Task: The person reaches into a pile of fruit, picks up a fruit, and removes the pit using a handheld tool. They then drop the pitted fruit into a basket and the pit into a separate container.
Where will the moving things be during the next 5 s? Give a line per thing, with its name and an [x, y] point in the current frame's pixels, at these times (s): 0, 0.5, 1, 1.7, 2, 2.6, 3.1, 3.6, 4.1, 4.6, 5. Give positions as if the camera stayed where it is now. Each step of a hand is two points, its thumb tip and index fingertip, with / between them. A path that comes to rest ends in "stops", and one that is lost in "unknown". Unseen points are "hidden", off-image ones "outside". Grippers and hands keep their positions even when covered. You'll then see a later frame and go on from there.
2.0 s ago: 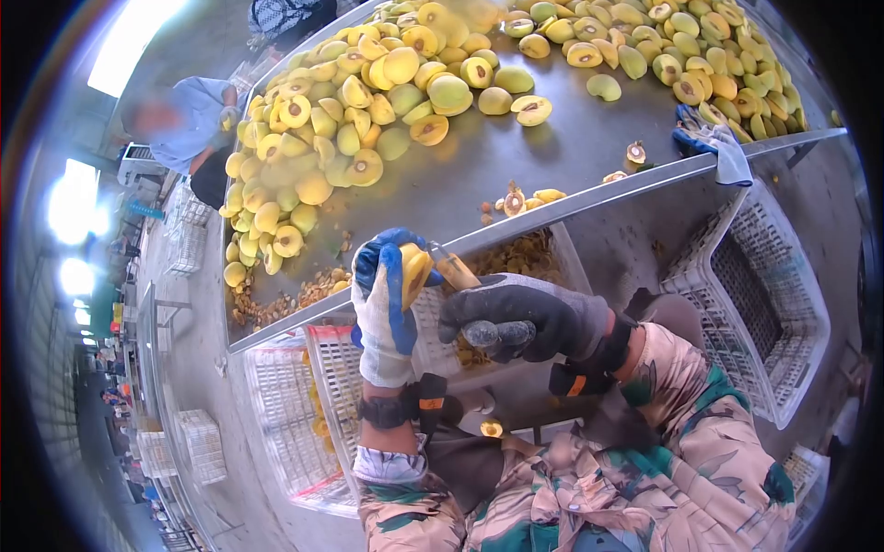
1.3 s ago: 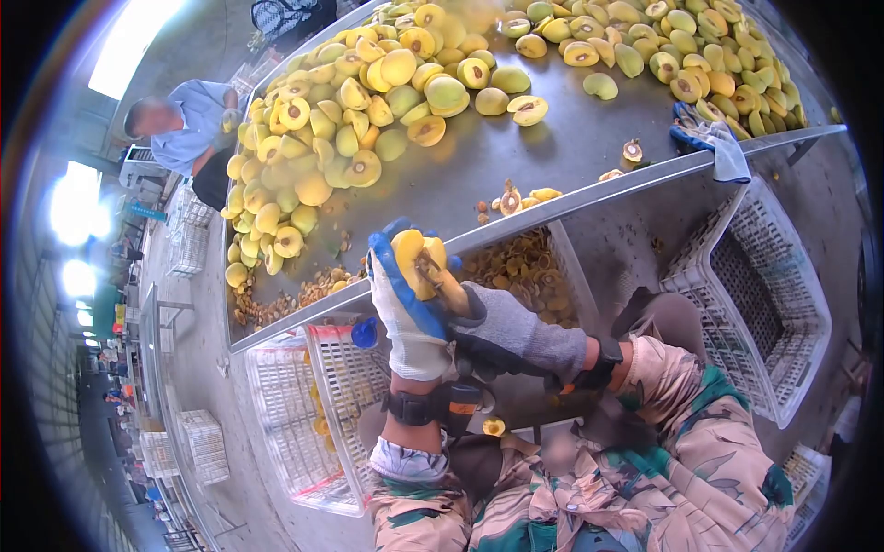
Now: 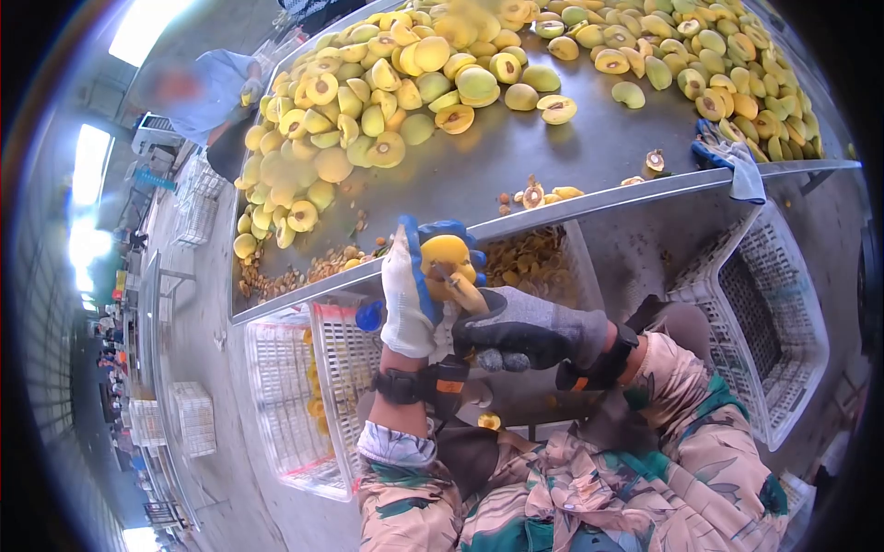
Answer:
wooden-handled pitting tool: [463, 290] [452, 303] [467, 299] [447, 321] [455, 309] [437, 335] [440, 340] [450, 344] [455, 339] [501, 239] [559, 71]
yellow peach half: [446, 262] [455, 252] [425, 257] hidden hidden hidden hidden hidden hidden hidden hidden
hollowed yellow peach half: [489, 421] [489, 421] [489, 421] [489, 421] [489, 421] [491, 419] [324, 454] hidden hidden hidden hidden
greenish peach half: hidden hidden hidden hidden [472, 446] [472, 446] [472, 446] [499, 435] [444, 446] hidden hidden
left hand: [400, 219]/[452, 229] [404, 217]/[444, 229] [377, 228]/[402, 239] [367, 423]/[365, 420] [426, 435]/[427, 435] [491, 423]/[478, 417] [330, 464]/[316, 463] [504, 444]/[508, 432] [462, 452]/[444, 438] [264, 452]/[234, 426] [375, 421]/[364, 344]
right hand: [472, 345]/[456, 340] [462, 343]/[454, 347] [478, 326]/[488, 345] [457, 337]/[465, 353] [471, 325]/[471, 341] [447, 350]/[450, 355] [455, 354]/[457, 367] [464, 355]/[464, 374] [468, 371]/[469, 362] [503, 288]/[492, 291] [549, 91]/[567, 94]

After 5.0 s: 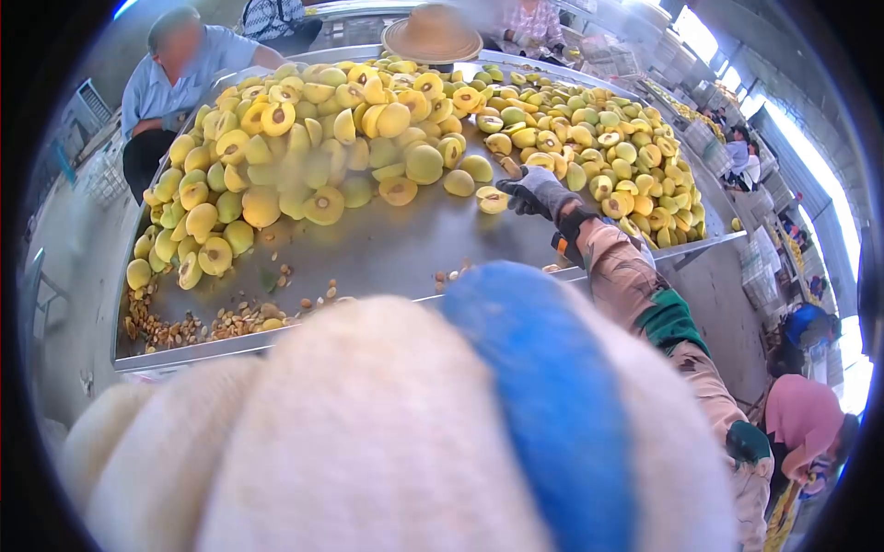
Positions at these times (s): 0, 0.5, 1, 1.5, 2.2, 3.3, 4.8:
wooden-handled pitting tool: [510, 167] [496, 190] [497, 232] [421, 309] [422, 330] [404, 341] [417, 355]
pale yellow peach half: [492, 200] [488, 216] [446, 271] [357, 307] [355, 317] [366, 326] [385, 333]
left hand: [467, 483]/[459, 399] [527, 467]/[520, 379] [445, 334]/[404, 268] [319, 315]/[364, 285] [315, 294]/[357, 280] [333, 294]/[372, 282] [352, 290]/[405, 304]
right hand: [498, 183]/[509, 188] [487, 214]/[497, 207] [489, 316]/[466, 260] [413, 339]/[390, 337] [418, 351]/[413, 372] [399, 369]/[388, 372] [431, 387]/[408, 412]

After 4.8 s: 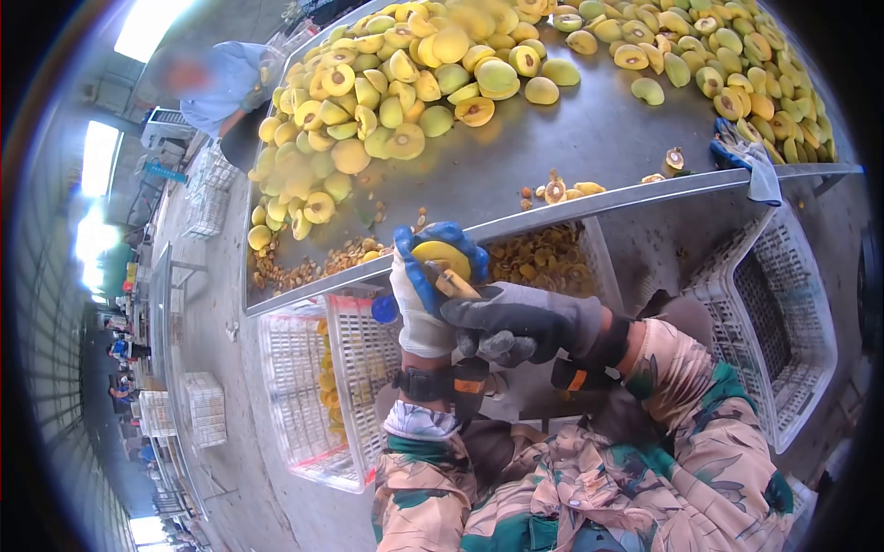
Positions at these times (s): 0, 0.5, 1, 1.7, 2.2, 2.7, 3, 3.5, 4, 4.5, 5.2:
wooden-handled pitting tool: [456, 286] [513, 294] [549, 224] [520, 191] [495, 233] [489, 246] [494, 266] [492, 272] [471, 277] [513, 292] [531, 203]
yellow-green peach half: [405, 141] [405, 141] [408, 140] [463, 179] [452, 228] [461, 230] [476, 242] [471, 239] [468, 248] hidden hidden
peach pit with yellow flesh: hidden hidden hidden hidden hidden hidden hidden hidden hidden [494, 271] [520, 179]
left hand: [400, 227]/[453, 233] [283, 335]/[285, 332] [409, 142]/[390, 158] [466, 170]/[467, 154] [443, 212]/[449, 196] [412, 205]/[446, 199] [432, 196]/[473, 213] [412, 215]/[455, 213] [418, 213]/[475, 224] [281, 357]/[288, 351] [367, 68]/[350, 67]
right hand: [464, 318]/[447, 339] [515, 319]/[516, 337] [544, 247]/[545, 274] [514, 213]/[508, 243] [490, 256]/[480, 279] [474, 276]/[482, 290] [481, 293]/[489, 301] [496, 329]/[482, 321] [498, 301]/[485, 319] [517, 311]/[532, 346] [522, 225]/[525, 253]

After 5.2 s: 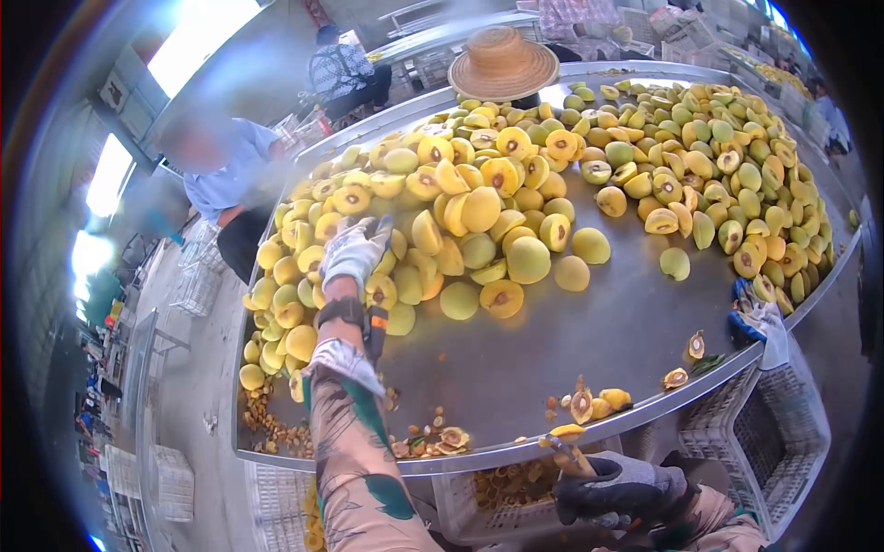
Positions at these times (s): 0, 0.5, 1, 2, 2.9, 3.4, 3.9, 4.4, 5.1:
wooden-handled pitting tool: [573, 461] [610, 409] [641, 371] [670, 331] [696, 321] [721, 305] [717, 318] [741, 308] [767, 379]
peach pit with yellow flesh: [564, 433] [598, 377] [633, 341] [661, 306] [686, 296] [714, 285] [709, 292] [737, 282] [771, 351]
orange peach half with pit: [501, 298] [501, 298] [531, 331] [572, 357] [596, 380] [596, 380] [596, 380] [596, 380] hidden
large green peach half: [528, 258] [528, 258] [526, 272] [553, 311] [542, 365] [521, 390] stops
left hand: [386, 226]/[366, 216] [454, 207]/[431, 192] [518, 266]/[504, 247] [541, 245]/[533, 236] [591, 270]/[594, 259] [596, 154]/[580, 131] [617, 207]/[615, 196] [703, 235]/[693, 216] [706, 286]/[700, 256]
right hand: [565, 491]/[561, 506] [611, 438]/[591, 454] [649, 399]/[624, 417] [683, 351]/[661, 380] [710, 340]/[690, 367] [727, 319]/[714, 338] [729, 335]/[700, 344] [746, 324]/[727, 339] [762, 402]/[746, 428]

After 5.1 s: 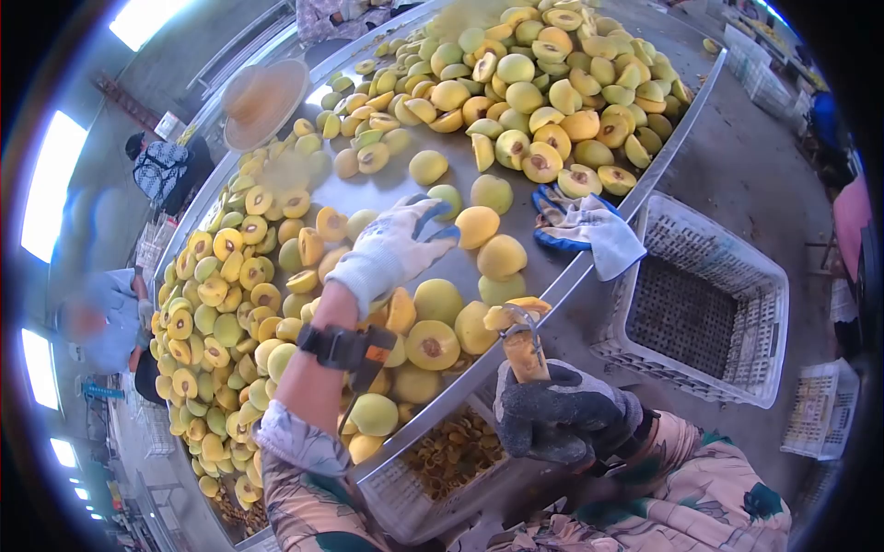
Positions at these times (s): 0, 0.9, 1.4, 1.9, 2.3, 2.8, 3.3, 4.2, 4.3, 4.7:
wooden-handled pitting tool: [525, 353] [648, 321] [673, 299] [561, 385] [432, 481] [388, 539] [380, 525] [385, 540] [386, 545] outside
peach pit with yellow flesh: [517, 312] [649, 284] [672, 263] [551, 348] [413, 458] hidden hidden hidden hidden hidden
yellow peach half: hidden hidden hidden [376, 317] [387, 472] [350, 521] [356, 522] [359, 527] [362, 526] [367, 526]
left hand: [449, 244]/[439, 208] [523, 228]/[507, 183] [518, 194]/[509, 168] [378, 308]/[364, 292] [371, 467]/[358, 443] [360, 525]/[326, 505] [317, 524]/[335, 504] [308, 530]/[342, 507] stops
right hand: [512, 395]/[507, 428] [642, 357]/[620, 383] [667, 335]/[647, 355] [564, 421]/[543, 446] [435, 514]/[429, 505] outside [387, 549]/[392, 546] outside outside outside

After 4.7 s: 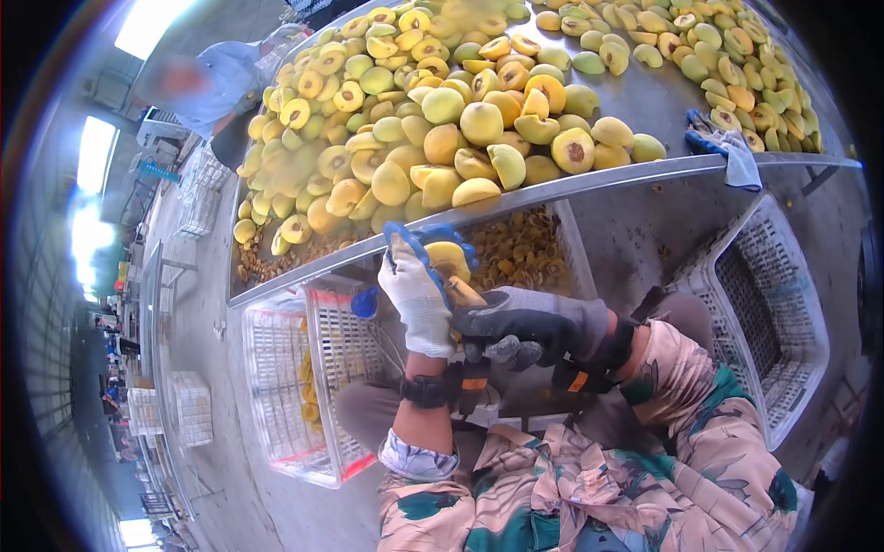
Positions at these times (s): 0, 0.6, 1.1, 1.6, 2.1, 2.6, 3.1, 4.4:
wooden-handled pitting tool: [463, 294] [500, 270] [565, 174] [562, 180] [534, 206] [512, 210] [500, 210] [497, 226]
yellow peach half: [446, 262] [293, 366] hidden hidden hidden hidden hidden hidden
orange-yellow peach half: [475, 192] [475, 192] [484, 189] [476, 177] [459, 174] [461, 195] [457, 209] [456, 222]
left hand: [384, 228]/[435, 232] [263, 339]/[279, 331] [495, 209]/[478, 164] [485, 188]/[467, 155] [450, 177]/[443, 159] [443, 189]/[451, 173] [430, 192]/[438, 174] [423, 197]/[450, 182]
right hand: [475, 323]/[466, 344] [506, 295]/[518, 333] [564, 200]/[552, 237] [557, 242]/[534, 226] [530, 235]/[512, 239] [503, 250]/[485, 248] [507, 238]/[486, 246] [478, 253]/[483, 259]

